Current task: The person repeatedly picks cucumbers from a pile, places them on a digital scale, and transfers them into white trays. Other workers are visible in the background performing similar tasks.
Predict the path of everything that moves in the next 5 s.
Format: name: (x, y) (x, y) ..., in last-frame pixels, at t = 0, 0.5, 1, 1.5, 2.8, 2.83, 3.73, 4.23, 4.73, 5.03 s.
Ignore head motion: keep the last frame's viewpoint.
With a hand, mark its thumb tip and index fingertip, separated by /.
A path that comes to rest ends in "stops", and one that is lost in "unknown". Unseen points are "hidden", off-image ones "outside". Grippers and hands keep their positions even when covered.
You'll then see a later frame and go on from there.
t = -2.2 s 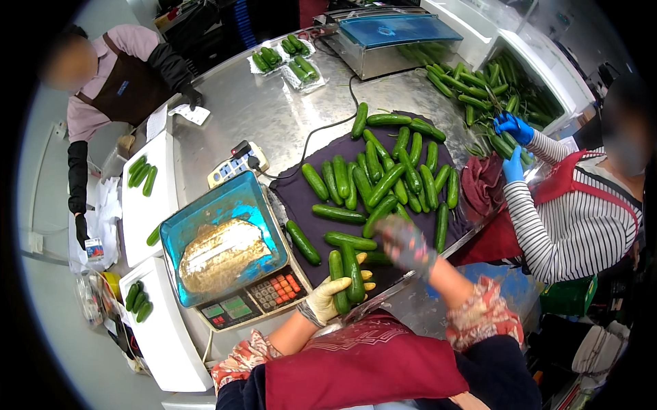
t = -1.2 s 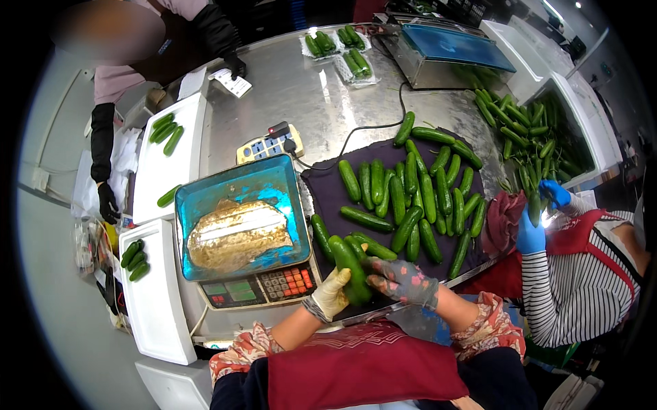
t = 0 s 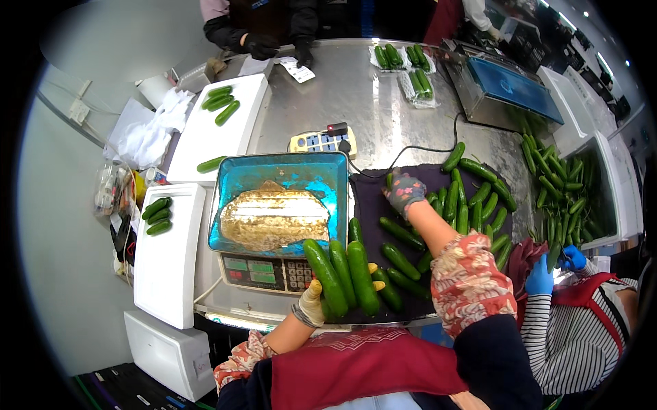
green cucumber: (326, 302) (263, 229) (256, 219) (245, 216) stops
green cucumber: (362, 277) (297, 220) (286, 219) stops
green cucumber: (325, 277) (273, 210) (287, 202) (287, 202) (254, 194) (250, 194) (232, 231) (279, 255) hidden hidden
green cucumber: (391, 182) (314, 208) (301, 209) stops
curved green cucumber: (342, 272) (284, 221) (271, 203) stops
green cucumber: hidden (407, 204) (407, 204) (407, 204) (407, 204) (407, 204) (376, 209) (316, 215) stops
left hand: (311, 284)/(358, 253) (273, 214)/(284, 204) (257, 202)/(249, 179) (208, 208)/(208, 187) (242, 199)/(268, 183) (241, 200)/(267, 186) (227, 230)/(248, 224) (275, 275)/(284, 238) (315, 326)/(333, 304) (242, 272)/(260, 255)
right hand: (384, 193)/(396, 171) (319, 197)/(324, 188) (314, 208)/(318, 194) (342, 220)/(349, 208) (372, 257)/(379, 245) (366, 258)/(373, 244) (374, 205)/(387, 193) (336, 254)/(329, 236) (432, 248)/(451, 231) (408, 244)/(414, 222)

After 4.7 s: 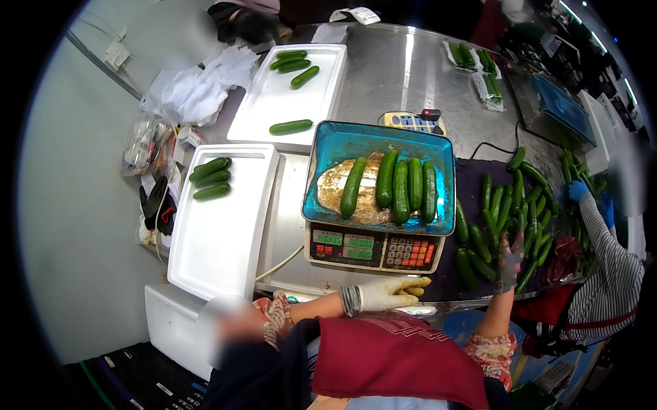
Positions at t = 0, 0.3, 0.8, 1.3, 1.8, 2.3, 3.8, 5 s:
green cucumber: (401, 192) (401, 192) (401, 192) (401, 192) (401, 192) (397, 174) (343, 162) hidden
green cucumber: hidden hidden (487, 194) (479, 192) (471, 187) (446, 191) stops
left hand: (414, 302)/(427, 281) (358, 244)/(371, 227) (329, 186)/(342, 178) (322, 177)/(324, 165) (396, 219)/(416, 208) (390, 199)/(404, 176) (328, 183)/(325, 156) (349, 204)/(349, 184)
right hand: (501, 235)/(515, 223) (495, 228)/(495, 210) (500, 191)/(504, 185) (475, 196)/(488, 185) (496, 195)/(484, 182) (445, 209)/(457, 189) (465, 198)/(457, 183) (447, 195)/(452, 173)

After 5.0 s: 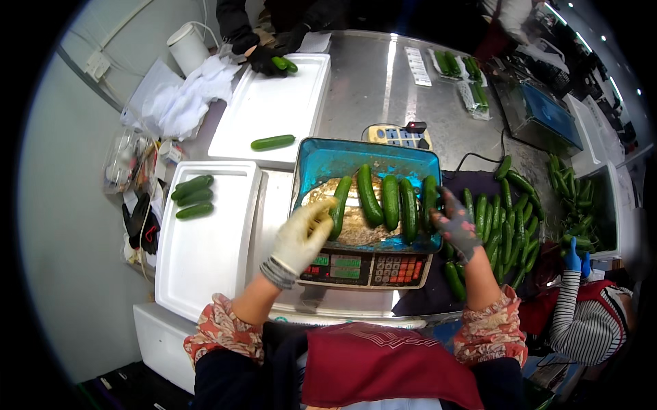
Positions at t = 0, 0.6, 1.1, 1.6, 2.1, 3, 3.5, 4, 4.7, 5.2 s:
green cucumber: (340, 207) (360, 187) (367, 210) (335, 207) (250, 227) hidden hidden hidden hidden hidden
green cucumber: hidden (379, 180) (394, 199) (326, 206) (223, 233) hidden hidden hidden hidden hidden
green cucumber: (390, 202) (391, 200) (382, 203) (370, 206) hidden hidden hidden hidden hidden hidden
green cucumber: (409, 210) (403, 197) (403, 200) (382, 184) (273, 204) (237, 201) stops
green cucumber: hidden hidden hidden hidden hidden hidden (458, 281) (458, 281) (440, 292) (442, 301)
left hand: (334, 227)/(333, 205) (382, 196)/(379, 182) (381, 234)/(378, 185) (350, 206)/(367, 185) (266, 226)/(288, 203) (225, 195)/(211, 182) (206, 200)/(203, 178) (279, 204)/(280, 174) (432, 302)/(443, 277) (437, 301)/(442, 291)
right hand: (433, 211)/(437, 188) (410, 197)/(389, 187) (389, 222)/(394, 185) (374, 203)/(371, 170) (275, 246)/(270, 191) (240, 228)/(240, 219) (291, 295)/(281, 284) (470, 239)/(478, 229) (475, 275)/(475, 271) (461, 294)/(471, 280)

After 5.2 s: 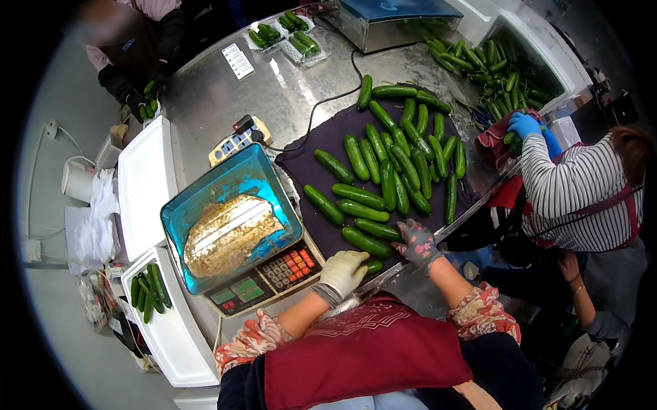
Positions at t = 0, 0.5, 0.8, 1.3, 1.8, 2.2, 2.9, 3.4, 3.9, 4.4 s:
green cucumber: (370, 266) (349, 251) (345, 247) (349, 262) (351, 255) (339, 253) (340, 258) (279, 256) (213, 240) (214, 236)
green cucumber: (378, 230) (369, 244) (370, 235) (366, 242) (371, 268) (369, 261) (371, 266) (313, 245) (237, 222) (235, 222)
green cucumber: hidden hidden hidden (416, 167) (365, 243) (352, 256) (355, 260) (296, 245) (228, 227) (220, 232)
green cucumber: (451, 198) (451, 198) (451, 198) (451, 198) (451, 198) (451, 198) (454, 201) (303, 208) (229, 197) (233, 203)
left hand: (364, 268)/(366, 255) (351, 250)/(358, 243) (342, 247)/(346, 233) (362, 256)/(370, 229) (350, 243)/(374, 235) (339, 255)/(372, 233) (340, 258)/(371, 236) (286, 253)/(296, 219) (218, 219)/(206, 210) (179, 250)/(170, 232)
right hand: (395, 243)/(399, 223) (375, 254)/(378, 235) (371, 257)/(375, 237) (414, 172)/(424, 163) (379, 276)/(369, 260) (413, 211)/(420, 197) (452, 202)/(452, 190) (318, 263)/(299, 241) (264, 221)/(244, 214) (324, 248)/(312, 235)

